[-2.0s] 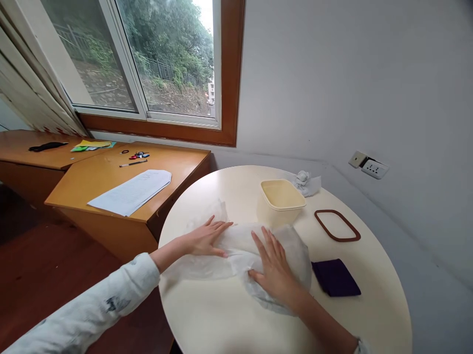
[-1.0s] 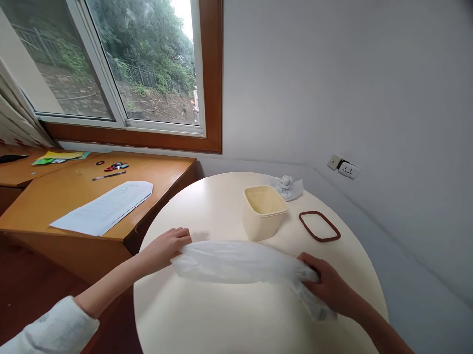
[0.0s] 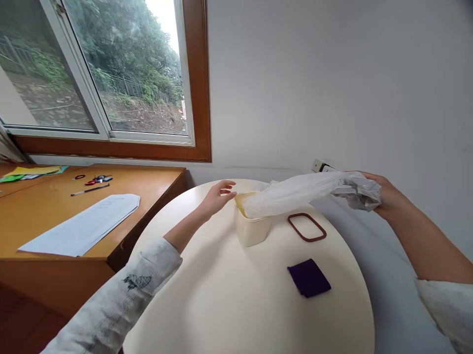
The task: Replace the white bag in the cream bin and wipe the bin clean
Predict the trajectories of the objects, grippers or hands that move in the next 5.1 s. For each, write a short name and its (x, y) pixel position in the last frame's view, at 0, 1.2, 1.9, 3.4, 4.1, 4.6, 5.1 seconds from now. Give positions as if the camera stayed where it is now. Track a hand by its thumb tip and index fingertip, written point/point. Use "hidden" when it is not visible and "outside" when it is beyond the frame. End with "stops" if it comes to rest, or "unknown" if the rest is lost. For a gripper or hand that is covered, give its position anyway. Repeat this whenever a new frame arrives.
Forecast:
translucent white plastic bag: (307, 190) (280, 185) (267, 191) (264, 216) (261, 217) (251, 209) (248, 229)
left hand: (237, 192)/(236, 185) (245, 195)/(245, 197) (269, 200)/(262, 188) unknown
right hand: (345, 182)/(342, 177) (302, 168)/(297, 168) (258, 185)/(255, 178) (298, 189)/(294, 187) (292, 192)/(287, 193) unknown

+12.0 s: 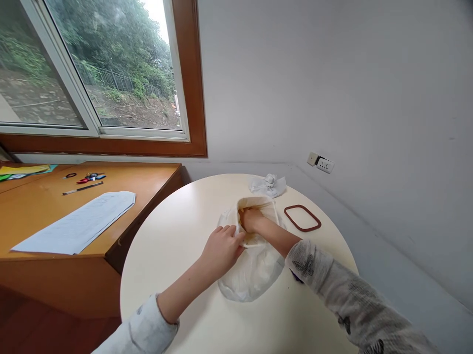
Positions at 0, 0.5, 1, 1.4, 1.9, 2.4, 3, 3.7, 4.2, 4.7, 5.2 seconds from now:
translucent white plastic bag: (251, 256) (247, 250) (245, 237) (246, 232) (243, 230) (242, 229) (242, 223) stops
small cream plastic bin: (256, 234) (251, 227) (243, 217) (242, 217) (240, 218) (239, 219) (240, 212) stops
brown bin rim ring: (302, 218) (302, 218) (302, 218) (301, 216) (292, 209) (247, 173) (242, 194) (241, 197) (242, 196) (238, 190) (241, 197)
left hand: (242, 244)/(240, 245) (238, 238)/(235, 237) (236, 218)/(230, 221) (233, 225)/(217, 195) unknown
right hand: (239, 224)/(238, 216) (242, 239)/(244, 236) (273, 197)/(267, 202) (294, 226)/(292, 223) (296, 217)/(294, 218) (260, 196)/(256, 195) (265, 205)/(258, 207) (262, 206)/(255, 201) (261, 195)/(258, 189) (255, 182)/(249, 175) (240, 181)/(232, 181)

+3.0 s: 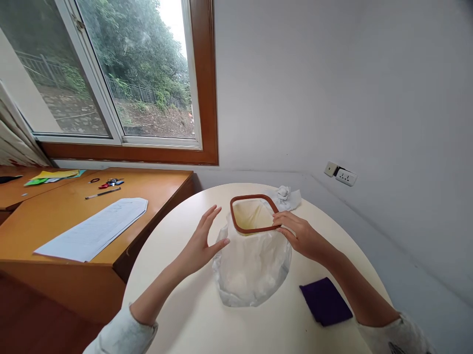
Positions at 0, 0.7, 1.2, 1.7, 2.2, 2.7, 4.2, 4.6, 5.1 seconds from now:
translucent white plastic bag: (252, 254) (252, 254) (252, 254) (252, 254) (252, 254) (252, 254) (305, 233) (310, 230) (312, 232)
small cream plastic bin: (251, 235) (251, 235) (251, 235) (251, 235) (251, 235) (251, 235) (316, 225) (320, 223) (322, 225)
brown bin rim ring: (255, 213) (254, 217) (255, 215) (251, 209) (254, 215) (253, 217) (321, 209) (326, 205) (326, 206)
left hand: (227, 238)/(222, 208) (240, 235)/(242, 225) (240, 235)/(241, 226) (232, 231)/(239, 220) (250, 239)/(257, 237) (248, 237)/(254, 238) (242, 260)/(249, 248) (242, 264)/(249, 253) (240, 264)/(247, 253)
right hand: (281, 227)/(273, 229) (277, 227)/(269, 221) (277, 214)/(273, 207) (270, 199)/(263, 190) (253, 196)/(243, 195) (253, 200)/(244, 201) (338, 214)/(332, 216) (345, 209)/(336, 206) (335, 269)/(323, 264)

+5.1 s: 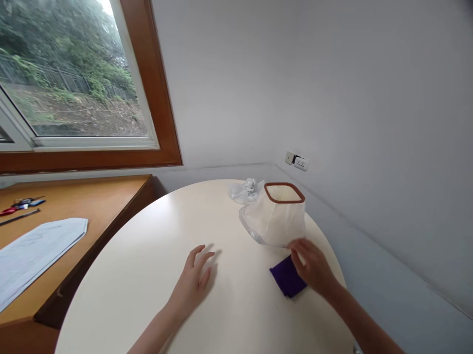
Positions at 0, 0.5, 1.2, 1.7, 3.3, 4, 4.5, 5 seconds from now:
translucent white plastic bag: (274, 217) (274, 217) (274, 217) (274, 217) (252, 241) (218, 274) (217, 270) (218, 269)
small cream plastic bin: (282, 209) (282, 209) (282, 209) (282, 209) (257, 229) (208, 256) (210, 255) (213, 253)
brown bin rim ring: (285, 193) (285, 193) (285, 193) (285, 193) (259, 209) (208, 238) (234, 191) (267, 226)
folded purple cloth: (289, 276) (300, 263) (297, 272) stops
left hand: (209, 268)/(216, 255) (203, 270)/(210, 253) (203, 310)/(206, 273) (203, 308)/(206, 273) (202, 281)/(201, 253) (217, 273)/(184, 237) (215, 273)/(182, 238) (210, 277)/(189, 233)
right hand: (294, 248)/(284, 246) (303, 262)/(293, 255) (238, 296)/(231, 268) unknown

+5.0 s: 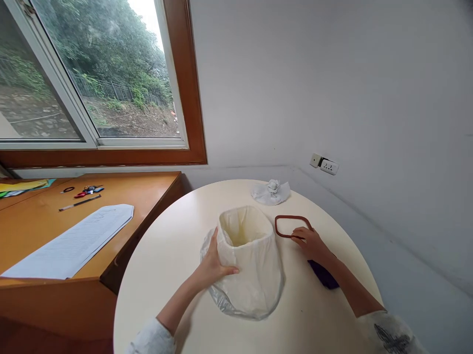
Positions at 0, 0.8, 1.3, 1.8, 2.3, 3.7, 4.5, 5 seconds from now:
translucent white plastic bag: (244, 263) (243, 263) (242, 232) (250, 205) (234, 209) (174, 236) (179, 243) (180, 244)
small cream plastic bin: (246, 244) (250, 250) (250, 250) (250, 250) (250, 250) (239, 232) (235, 223) (234, 220)
left hand: (237, 268)/(218, 225) (208, 251)/(203, 256) (196, 210)/(192, 216) (180, 185)/(181, 175) (236, 200)/(235, 197) (171, 258)/(171, 255) (201, 247)/(198, 227) (204, 255)/(202, 240)
right hand: (293, 236)/(291, 239) (274, 251)/(278, 255) (293, 211)/(293, 218) (319, 179)/(317, 182) (268, 183)/(254, 175) (249, 236)/(247, 240) (241, 225)/(241, 227) (239, 222)/(240, 224)

